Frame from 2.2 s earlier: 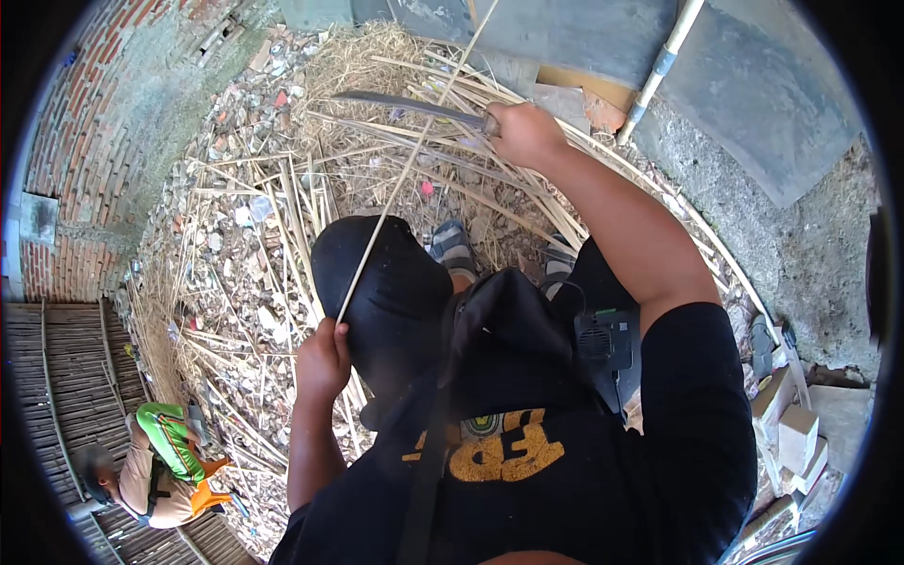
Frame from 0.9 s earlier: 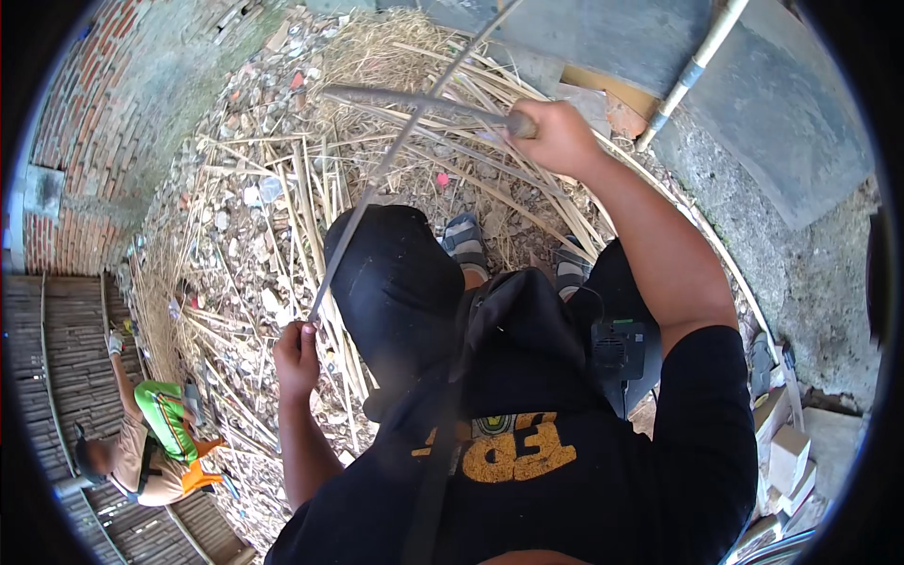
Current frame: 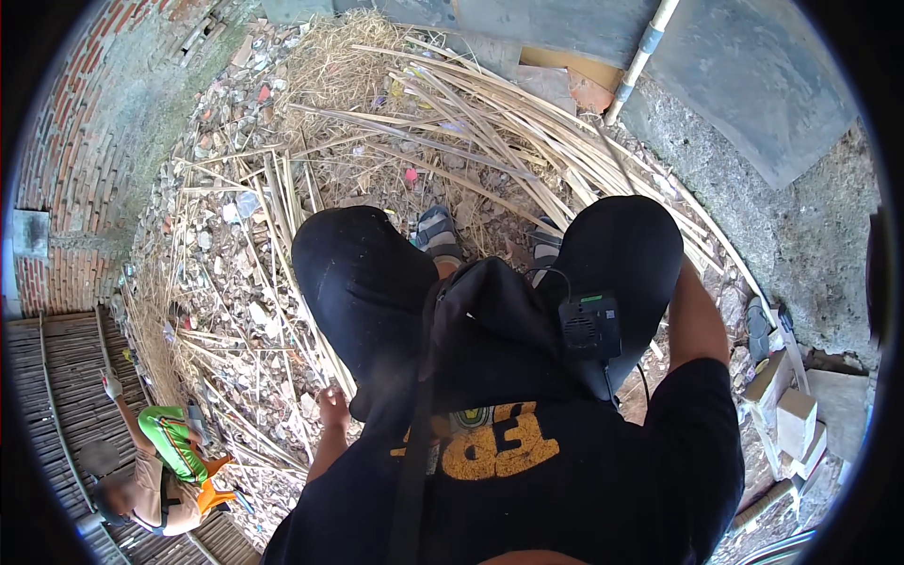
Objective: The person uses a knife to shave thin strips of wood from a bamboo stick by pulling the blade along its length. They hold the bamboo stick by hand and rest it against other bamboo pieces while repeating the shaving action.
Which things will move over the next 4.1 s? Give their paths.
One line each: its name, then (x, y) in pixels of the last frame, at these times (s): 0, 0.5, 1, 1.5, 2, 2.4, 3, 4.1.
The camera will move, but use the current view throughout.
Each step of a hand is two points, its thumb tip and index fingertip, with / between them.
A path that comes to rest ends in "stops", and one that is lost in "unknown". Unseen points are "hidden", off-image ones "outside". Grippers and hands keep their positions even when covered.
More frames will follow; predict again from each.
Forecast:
long knife with wooden handle: (621, 167) hidden hidden hidden hidden hidden (674, 183) (544, 88)
pale bamboo strip: hidden hidden hidden hidden hidden hidden (601, 129) (395, 128)
left hand: (338, 388)/(329, 386) (343, 367)/(342, 371) (349, 386)/(351, 385) (344, 389)/(348, 385) (356, 386)/(357, 383) (362, 385)/(362, 384) (351, 358)/(357, 361) (337, 146)/(325, 131)
right hand: (633, 224)/(639, 222) (607, 262)/(613, 263) (609, 265)/(616, 266) (606, 266)/(612, 267) (614, 267)/(620, 269) (619, 267)/(625, 269) (682, 235)/(693, 235) (615, 141)/(630, 110)

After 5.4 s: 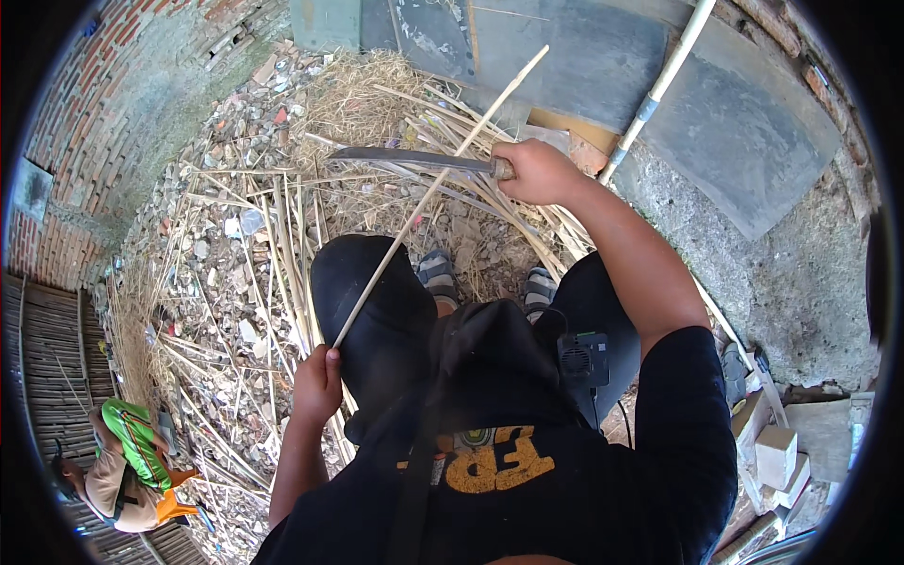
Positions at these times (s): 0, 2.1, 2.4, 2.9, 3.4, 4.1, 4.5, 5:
long knife with wooden handle: (424, 158) (420, 175) (447, 146) (445, 133) (438, 140) (480, 80) (423, 154) (408, 203)
pale bamboo strip: (405, 229) (392, 251) (397, 253) (393, 246) (391, 233) (256, 177) (367, 224) (381, 246)
left hand: (333, 349)/(331, 366) (337, 351)/(330, 362) (334, 348)/(326, 360) (332, 349)/(330, 366) (325, 345)/(326, 353) (241, 291)/(245, 298) (324, 345)/(320, 344) (333, 364)/(331, 363)
right hand: (504, 184)/(499, 166) (495, 203)/(494, 191) (505, 187)/(505, 173) (503, 174)/(510, 161) (498, 180)/(512, 169) (514, 152)/(526, 141) (493, 191)/(504, 178) (484, 218)/(488, 201)

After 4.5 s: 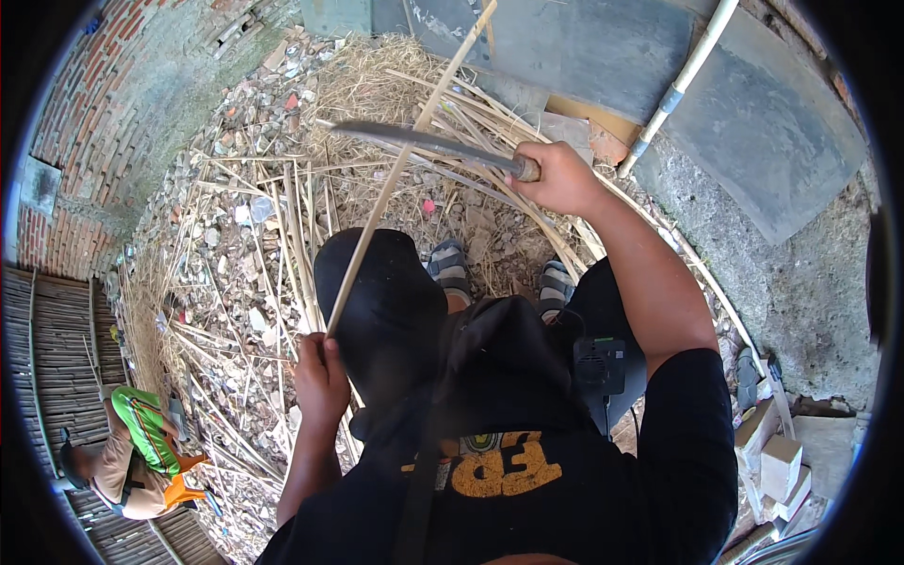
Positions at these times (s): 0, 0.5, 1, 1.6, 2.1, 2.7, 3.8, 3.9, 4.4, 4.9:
long knife with wooden handle: (435, 143) (420, 193) (420, 204) (418, 205) (416, 216) (411, 211) (432, 167) (429, 176) (411, 210) (423, 201)
pale bamboo strip: (376, 215) (391, 238) (397, 234) (406, 238) (410, 242) (411, 242) (414, 248) (414, 251) (415, 251) (419, 244)
left hand: (329, 341)/(325, 339) (339, 359)/(338, 358) (336, 356)/(336, 366) (340, 348)/(339, 369) (347, 347)/(340, 362) (351, 344)/(341, 358) stops
right hand: (510, 183)/(521, 169) (500, 211)/(505, 193) (507, 213)/(503, 193) (492, 224)/(497, 201) (491, 228)/(494, 205) (496, 225)/(496, 211) (498, 201)/(502, 188) (503, 202)/(504, 188) (496, 217)/(492, 199) (503, 217)/(499, 204)

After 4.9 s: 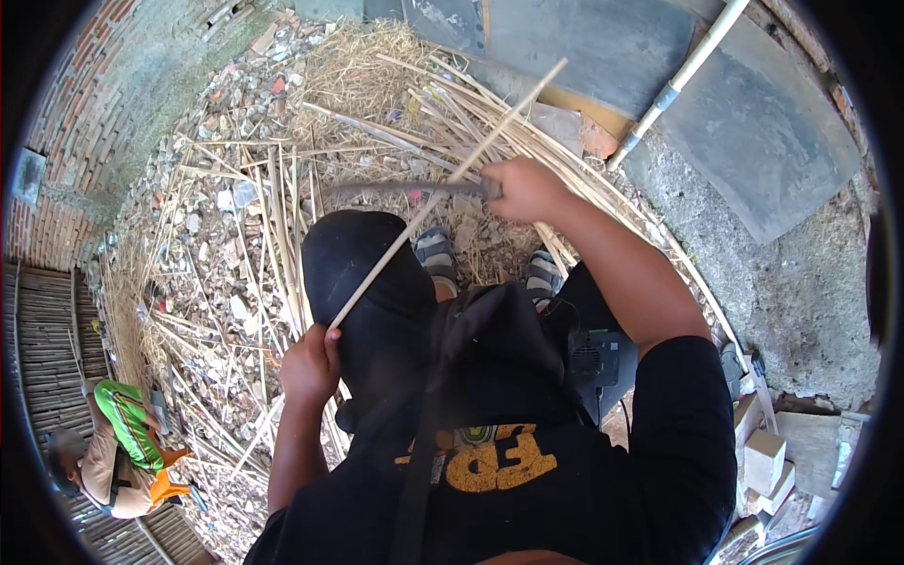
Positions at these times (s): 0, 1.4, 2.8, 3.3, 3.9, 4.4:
long knife with wooden handle: (414, 186) (437, 134) (439, 131) (431, 133) (414, 193) (404, 204)
right hand: (495, 205)/(491, 191) (510, 171)/(510, 159) (514, 169)/(516, 156) (516, 169)/(512, 156) (510, 181)/(502, 167) (499, 196)/(497, 184)

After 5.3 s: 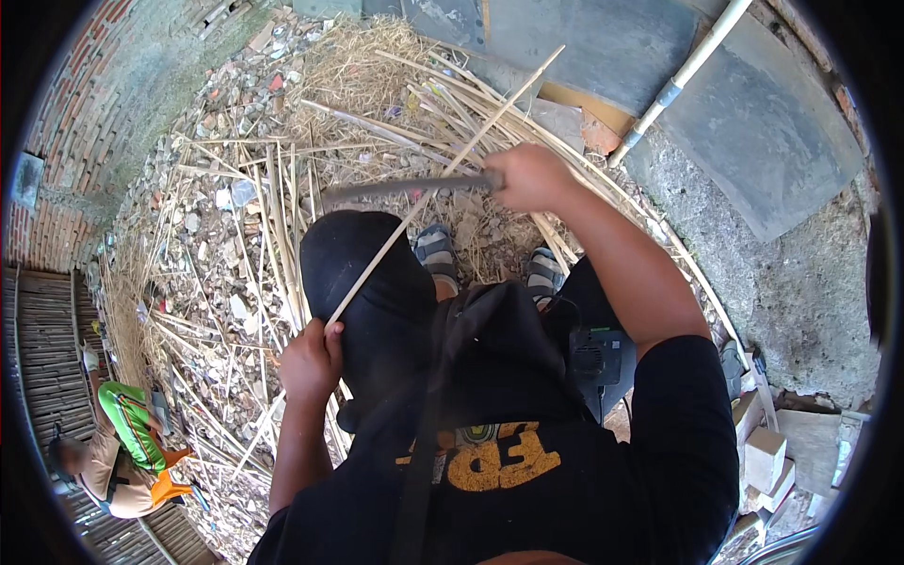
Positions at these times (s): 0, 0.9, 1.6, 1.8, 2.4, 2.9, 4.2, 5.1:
long knife with wooden handle: (414, 184) (408, 189) (420, 155) (418, 156) (411, 162) (397, 166) (404, 174) (408, 170)
left hand: (337, 321)/(321, 339) (335, 329)/(321, 346) (324, 332)/(327, 357) (326, 335)/(328, 356) (325, 331)/(319, 351) stops
right hand: (501, 194)/(501, 180) (501, 189)/(496, 171) (506, 184)/(499, 164) (499, 184)/(501, 169) (499, 189)/(494, 173) (487, 194)/(482, 173) (490, 188)/(490, 175) (498, 182)/(496, 170)

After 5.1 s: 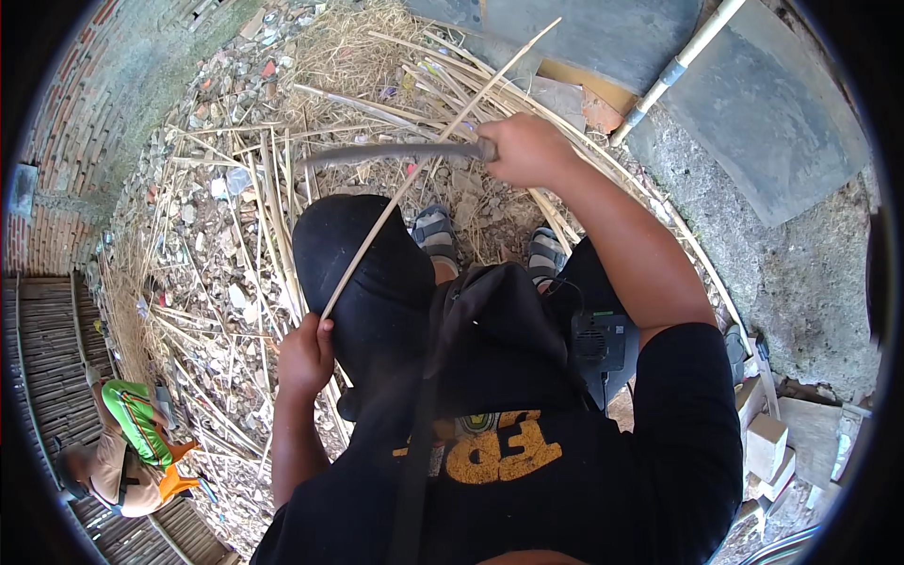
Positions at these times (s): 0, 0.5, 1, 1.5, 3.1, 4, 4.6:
long knife with wooden handle: (403, 150) (419, 124) (429, 107) (416, 120) (424, 125) (437, 118) (428, 119)
pale bamboo strip: (391, 205) (393, 203) (396, 209) (398, 206) (407, 182) (388, 192) (386, 190)
left hand: (327, 319)/(318, 335) (328, 312)/(320, 328) (328, 315)/(317, 333) (329, 315)/(320, 333) (322, 315)/(319, 324) (317, 305)/(314, 317) (318, 315)/(318, 330)
right hand: (496, 159)/(494, 147) (503, 152)/(502, 139) (510, 142)/(508, 126) (506, 148)/(504, 130) (511, 148)/(511, 133) (510, 145)/(522, 130) (511, 147)/(517, 128)

